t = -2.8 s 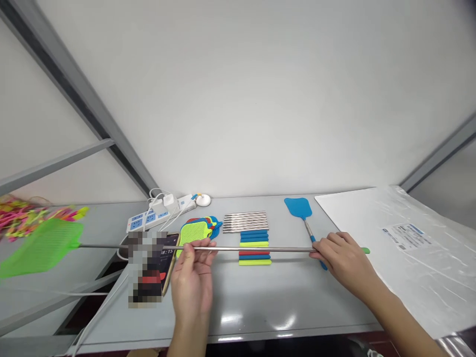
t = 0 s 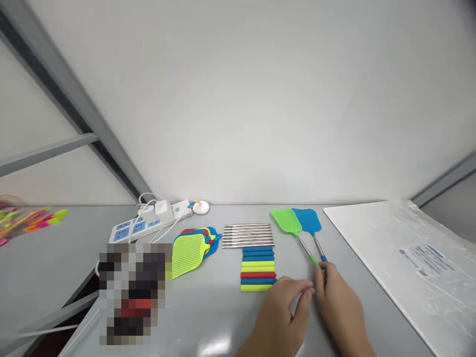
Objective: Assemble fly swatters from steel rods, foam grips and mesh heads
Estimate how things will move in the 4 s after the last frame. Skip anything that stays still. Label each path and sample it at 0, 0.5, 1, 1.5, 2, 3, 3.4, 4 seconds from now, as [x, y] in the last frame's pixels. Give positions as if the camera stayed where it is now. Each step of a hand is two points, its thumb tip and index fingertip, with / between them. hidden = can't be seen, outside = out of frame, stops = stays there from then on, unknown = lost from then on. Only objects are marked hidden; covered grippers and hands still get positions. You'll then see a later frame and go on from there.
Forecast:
green fly swatter: [300, 238] [300, 241] [302, 240] [302, 244] [300, 243] [295, 259] stops
blue fly swatter: [315, 238] [316, 240] [323, 242] [313, 244] [311, 244] [298, 251] stops
telescopic steel rod: [247, 225] [247, 225] [247, 225] [247, 225] [247, 225] [245, 227] [257, 211] [299, 309]
yellow foam grip: [255, 288] [255, 288] [255, 288] [255, 288] [255, 288] [255, 288] [260, 302] [240, 318]
left hand: [309, 293]/[319, 288] [319, 296]/[327, 282] [321, 296]/[320, 269] [329, 299]/[320, 268] [333, 299]/[319, 266] [248, 308]/[250, 297] [247, 314]/[247, 311] [249, 318]/[245, 315]
right hand: [316, 269]/[318, 271] [338, 274]/[335, 273] [330, 277]/[325, 278] [327, 280]/[323, 279] [320, 279]/[322, 281] [241, 225]/[242, 228] [255, 214]/[255, 213] [301, 311]/[301, 305]

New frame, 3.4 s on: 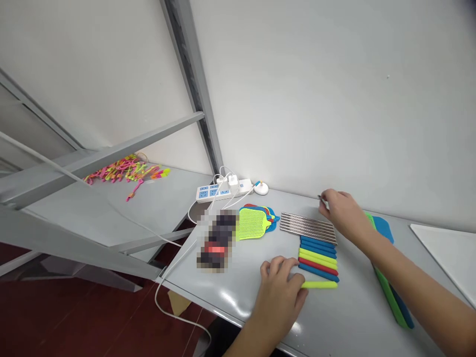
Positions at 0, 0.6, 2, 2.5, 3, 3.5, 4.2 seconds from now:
telescopic steel rod: [324, 200] [419, 302] [388, 305] [299, 270] [231, 261] [249, 264] [342, 355]
yellow foam grip: [318, 285] [304, 288] [315, 315] [290, 287] [230, 286] [242, 290] outside
yellow mesh swatter head: [251, 224] [251, 224] [251, 224] [251, 224] [246, 227] [278, 218] [431, 335]
left hand: [304, 288]/[304, 286] [316, 292]/[311, 287] [266, 262]/[313, 278] [291, 283]/[296, 308] [230, 282]/[243, 285] [244, 289]/[254, 290] outside
right hand: [321, 203]/[320, 202] [426, 307]/[430, 301] [383, 273]/[378, 324] [299, 248]/[282, 259] [246, 239]/[245, 216] [287, 234]/[282, 228] [399, 341]/outside

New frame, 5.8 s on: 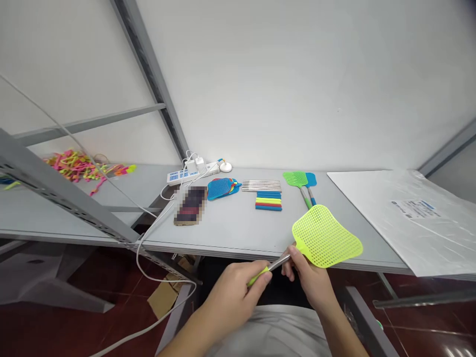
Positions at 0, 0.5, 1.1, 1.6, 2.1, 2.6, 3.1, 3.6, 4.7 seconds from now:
telescopic steel rod: [279, 263] [294, 243] [285, 256] [270, 269] [271, 268] [279, 254] [283, 259] [272, 267] [291, 255]
yellow foam grip: [257, 277] [258, 236] [231, 261] [218, 284] [219, 273] [202, 262] [203, 285] [200, 291] [217, 264]
yellow mesh swatter head: [326, 237] [358, 260] [360, 257] [349, 254] [351, 269] [391, 253] [382, 234] [376, 242] [401, 250]
left hand: [270, 273]/[277, 283] [273, 241]/[281, 234] [274, 249]/[273, 274] [281, 258]/[286, 281] [290, 258]/[286, 285] [264, 247]/[253, 271] [267, 253]/[262, 279] [279, 254]/[275, 287] [271, 245]/[259, 270]
right hand: [289, 247]/[290, 270] [308, 241]/[306, 262] [306, 245]/[310, 272] [313, 252]/[308, 279] [294, 255]/[298, 282] [335, 238]/[344, 265] [376, 237]/[347, 233] [355, 243]/[323, 238] [326, 238]/[305, 250]

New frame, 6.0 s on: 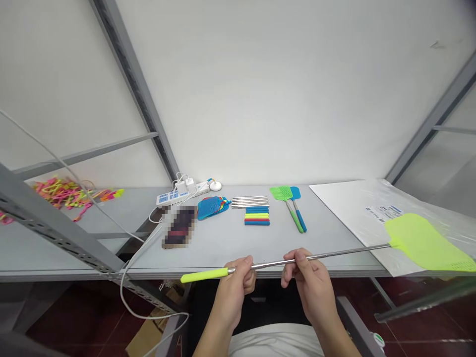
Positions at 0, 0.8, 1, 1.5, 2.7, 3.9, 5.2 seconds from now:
telescopic steel rod: [306, 258] [326, 254] [328, 254] [321, 258] [324, 254] [330, 261] [281, 259]
yellow foam grip: [205, 275] [173, 267] [172, 273] [156, 276] [195, 280] [230, 278] [215, 275]
yellow mesh swatter head: [425, 244] [471, 229] [464, 225] hidden [433, 227] [424, 244] [359, 238]
left hand: [251, 258]/[239, 283] [213, 247]/[215, 276] [226, 251]/[231, 280] [228, 250]/[227, 281] [221, 256]/[226, 283] [229, 260]/[235, 285] [212, 258]/[218, 281]
right hand: [298, 254]/[284, 262] [375, 240]/[362, 252] [346, 241]/[335, 250] [327, 247]/[316, 255] [321, 247]/[313, 265] [272, 265]/[260, 267] [318, 247]/[301, 243]

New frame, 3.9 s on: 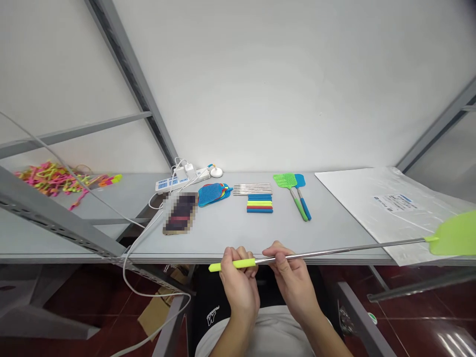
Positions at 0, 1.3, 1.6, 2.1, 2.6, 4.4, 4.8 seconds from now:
telescopic steel rod: [338, 250] [286, 248] [285, 245] [276, 246] [279, 226] [309, 197] [305, 196]
yellow foam grip: [232, 265] [216, 262] [218, 259] [236, 249] [245, 228] [309, 209] [308, 207]
yellow mesh swatter head: [455, 236] [378, 227] [375, 223] [333, 241] [336, 212] [307, 180] [303, 180]
left hand: [231, 247]/[237, 271] [213, 245]/[220, 268] [217, 244]/[221, 266] [236, 234]/[242, 257] [218, 212]/[230, 213] unknown
right hand: [276, 253]/[263, 254] [326, 236]/[307, 231] [342, 229]/[327, 230] [294, 238]/[293, 247] [307, 206]/[306, 212] [308, 198]/[308, 198] [307, 197]/[305, 198]

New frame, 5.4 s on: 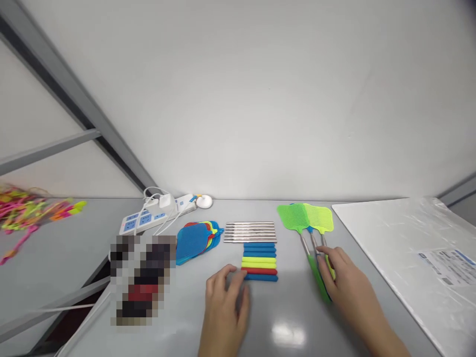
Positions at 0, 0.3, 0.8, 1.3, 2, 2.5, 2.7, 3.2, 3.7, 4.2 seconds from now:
telescopic steel rod: [250, 223] [250, 223] [250, 223] [317, 272] [264, 297] [255, 324] [270, 322] [274, 338] [220, 308] [152, 324]
blue foam grip: [261, 278] [261, 278] [261, 278] [241, 302] [232, 320] [249, 317] [251, 323] outside [229, 322] [158, 354]
left hand: [242, 288]/[248, 272] [233, 297]/[245, 278] [244, 304]/[242, 292] [229, 317]/[231, 311] [244, 322]/[236, 316] [254, 324]/[255, 308] [257, 336]/[261, 331] [169, 315]/[217, 316] [214, 328]/[235, 349] [147, 354]/[175, 344]
right hand: [319, 258]/[317, 252] [259, 224]/[259, 227] [253, 225]/[254, 226] [315, 271]/[318, 276] [252, 313]/[249, 315] [243, 312]/[242, 314] [264, 281]/[266, 317] [292, 278]/[273, 336] [207, 276]/[201, 306] [179, 272]/[180, 244]

